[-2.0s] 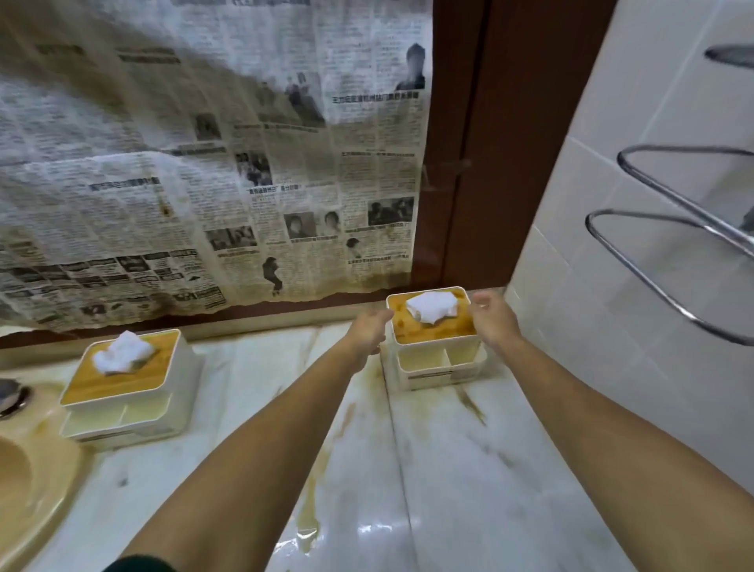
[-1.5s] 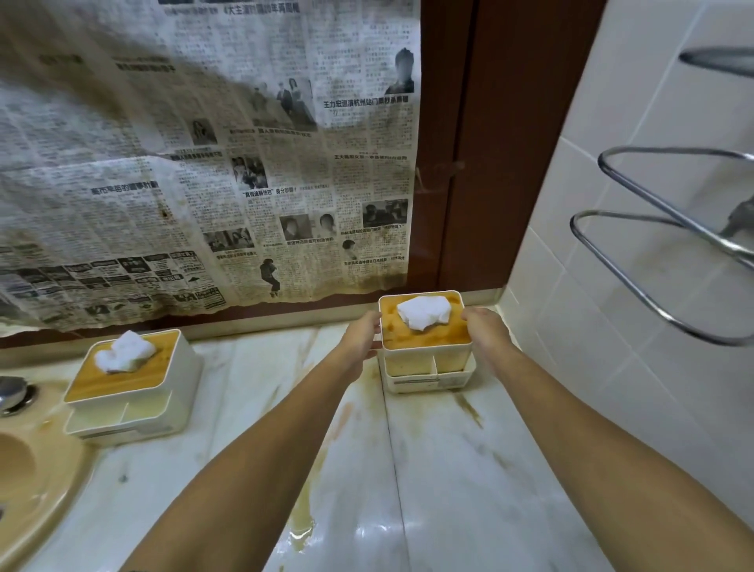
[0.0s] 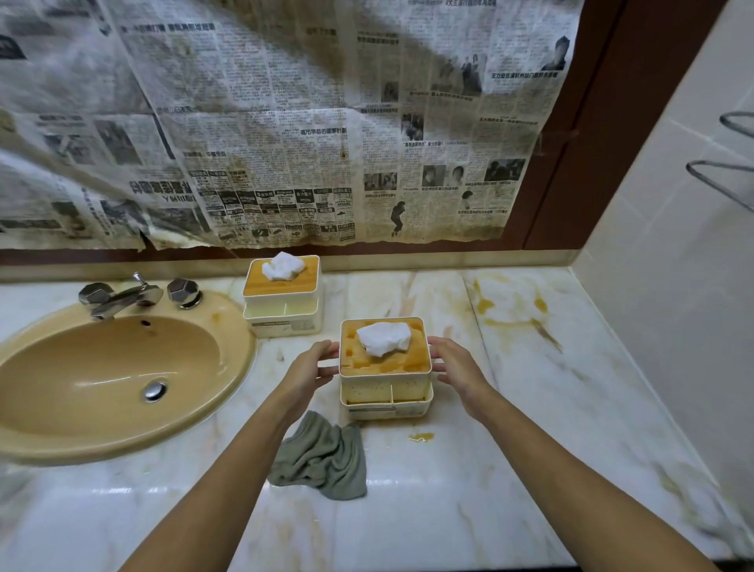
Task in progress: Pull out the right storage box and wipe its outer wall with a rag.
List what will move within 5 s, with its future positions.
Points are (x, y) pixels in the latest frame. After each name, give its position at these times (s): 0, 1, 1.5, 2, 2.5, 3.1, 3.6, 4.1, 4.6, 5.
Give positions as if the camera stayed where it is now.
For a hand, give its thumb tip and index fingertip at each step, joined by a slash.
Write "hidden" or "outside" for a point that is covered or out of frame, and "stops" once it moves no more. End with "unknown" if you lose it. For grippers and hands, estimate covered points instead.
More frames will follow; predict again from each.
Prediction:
green rag: (322, 458) (323, 457) (322, 422) (358, 361) (407, 363) (452, 361) (467, 358) (485, 366) (507, 372) (451, 373)
left hand: (326, 343)/(345, 348) (309, 443)/(303, 424) (287, 398)/(282, 402) (297, 325)/(316, 321) (383, 321)/(408, 321) (413, 297)/(429, 305) (446, 334)/(445, 339) (479, 338)/(475, 337) (393, 317)/(390, 317) (417, 327)/(354, 306)
right hand: (435, 345)/(421, 343) (339, 456)/(349, 426) (373, 439)/(378, 436) (425, 336)/(409, 326) (414, 336)/(421, 316) (448, 338)/(447, 326) (480, 347)/(478, 318) (480, 368)/(481, 371) (507, 342)/(488, 348) (447, 357)/(425, 371)

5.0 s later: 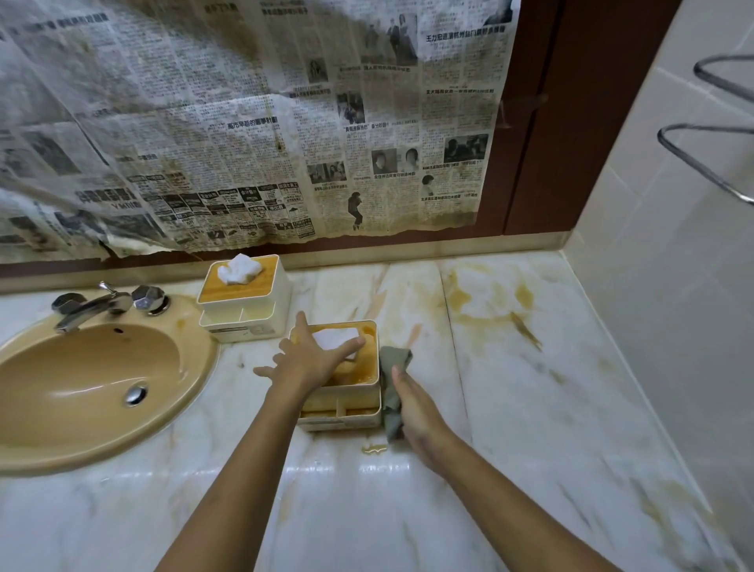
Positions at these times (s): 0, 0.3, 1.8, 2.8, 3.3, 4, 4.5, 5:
green rag: (394, 387) (386, 374) (409, 339) (404, 391) (377, 396) (383, 371) (376, 397) (423, 355)
left hand: (360, 335)/(300, 312) (374, 346)/(308, 302) (376, 362)/(326, 295) (345, 327)/(310, 310) (358, 344)/(317, 326) (349, 347)/(325, 340) (359, 352)/(319, 325) (385, 368)/(319, 304)
right hand: (393, 368)/(370, 383) (387, 366)/(358, 373) (434, 324)/(414, 322) (424, 373)/(398, 379) (382, 390)/(366, 408) (383, 361)/(358, 373) (385, 379)/(356, 394) (438, 340)/(418, 342)

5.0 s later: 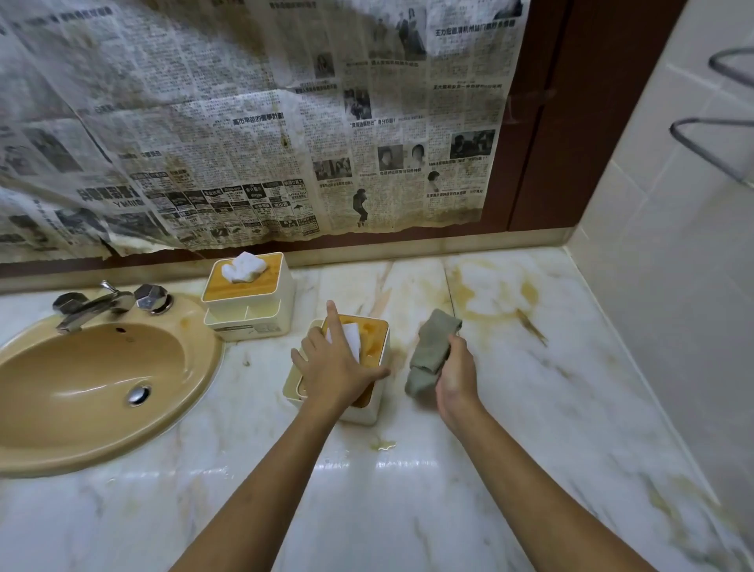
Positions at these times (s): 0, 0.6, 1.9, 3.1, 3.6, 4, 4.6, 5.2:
white tissue storage box with wooden lid: (345, 367) (349, 361) (353, 352) (353, 351) (352, 351) (360, 360) (346, 363) (352, 358)
green rag: (431, 351) (418, 366) (402, 350) (412, 342) (434, 370) (436, 364) (408, 368) (397, 381)
left hand: (394, 365)/(326, 302) (371, 381)/(355, 287) (385, 374)/(320, 304) (381, 373)/(319, 306) (399, 348)/(338, 296) (379, 395)/(370, 297) (376, 334)/(320, 296) (381, 350)/(334, 288)
right hand: (446, 337)/(426, 339) (433, 350)/(409, 357) (404, 342)/(379, 347) (423, 322)/(404, 333) (439, 350)/(428, 360) (445, 342)/(430, 337) (414, 350)/(412, 327) (386, 379)/(387, 356)

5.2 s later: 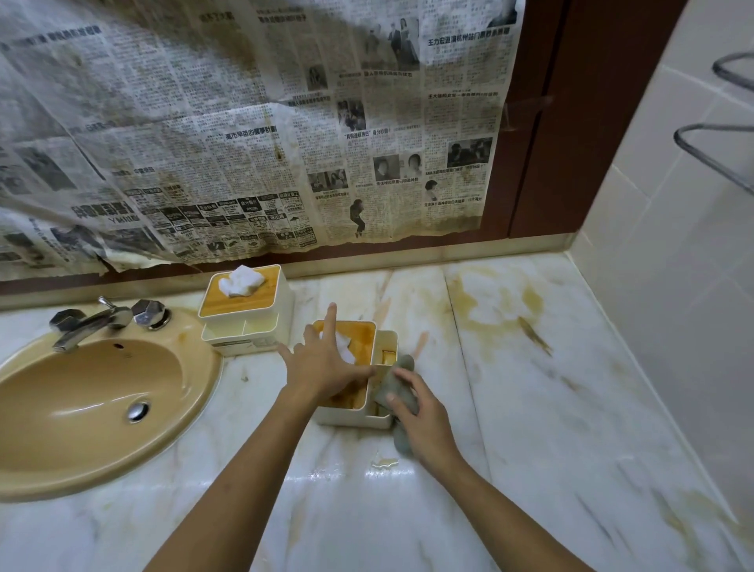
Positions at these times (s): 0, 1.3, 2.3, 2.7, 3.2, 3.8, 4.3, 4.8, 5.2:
white tissue storage box with wooden lid: (351, 374) (348, 373) (354, 375) (353, 373) (358, 357) stops
green rag: (398, 396) (393, 383) (430, 383) (440, 400) (408, 392) (373, 432) (344, 419) (365, 473) (365, 476)
left hand: (381, 365)/(332, 302) (371, 375)/(335, 297) (365, 387)/(365, 297) (344, 400)/(292, 324) (338, 374)/(310, 305) (347, 412)/(350, 414) (317, 383)/(324, 386) (335, 447)/(334, 448) (335, 485)/(337, 471)
right hand: (387, 395)/(388, 371) (378, 388)/(394, 359) (441, 366)/(439, 350) (454, 379)/(448, 357) (395, 370)/(407, 336) (385, 414)/(363, 395) (397, 391)/(383, 382) (387, 439)/(387, 434) (399, 491)/(394, 481)

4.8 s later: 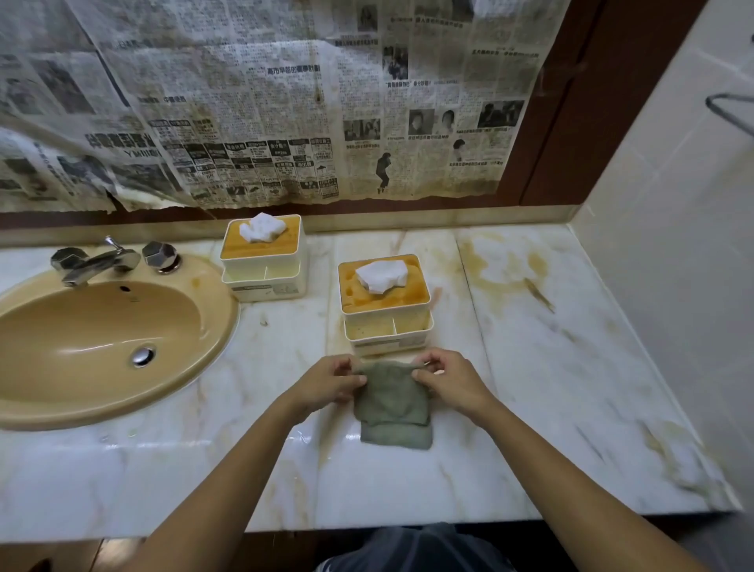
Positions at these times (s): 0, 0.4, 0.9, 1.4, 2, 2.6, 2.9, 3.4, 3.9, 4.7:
green rag: (394, 402) (393, 405) (392, 415) (377, 320) (354, 328) (352, 330) (374, 325) (363, 326) (432, 314) (398, 328)
left hand: (365, 379)/(364, 381) (366, 412)/(366, 401) (367, 413)/(358, 400) (335, 296)/(335, 290) (343, 301)/(338, 281) (345, 303)/(338, 283) (344, 302)/(338, 283) (343, 302)/(340, 282) (340, 300)/(340, 277) (341, 298)/(340, 275)
right hand: (414, 373)/(414, 368) (424, 417)/(419, 410) (407, 410)/(413, 399) (392, 321)/(373, 308) (363, 329)/(353, 320) (352, 332)/(348, 328) (392, 323)/(389, 316) (375, 320)/(371, 315) (445, 301)/(442, 290) (404, 327)/(399, 328)

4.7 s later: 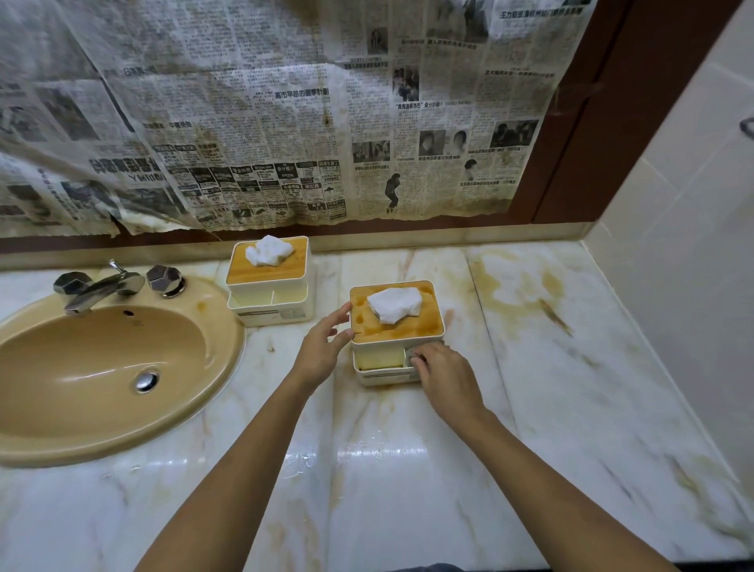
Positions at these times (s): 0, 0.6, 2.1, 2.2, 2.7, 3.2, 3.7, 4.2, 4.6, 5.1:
white tissue storage box with wooden lid: (397, 331) (397, 332) (396, 333) (395, 333) (395, 333) (394, 338) (393, 339) (395, 341) (395, 342) (386, 351)
green rag: (411, 357) (419, 358) (433, 335) (429, 333) (429, 327) (429, 325) (426, 322) (435, 318) (452, 318) (452, 359)
left hand: (351, 326)/(350, 302) (353, 328)/(351, 304) (352, 326)/(352, 302) (350, 326)/(352, 302) (350, 326)/(352, 301) (348, 329)/(352, 305) (351, 327)/(356, 302) (344, 327)/(352, 305) (375, 354)/(351, 315) (340, 319)/(342, 309)
right hand: (417, 357)/(412, 358) (428, 346)/(425, 349) (434, 298)/(437, 285) (425, 316)/(438, 289) (430, 320)/(429, 293) (428, 323)/(432, 296) (426, 320)/(432, 290) (448, 307)/(436, 291) (457, 294)/(441, 288) (450, 332)/(433, 339)

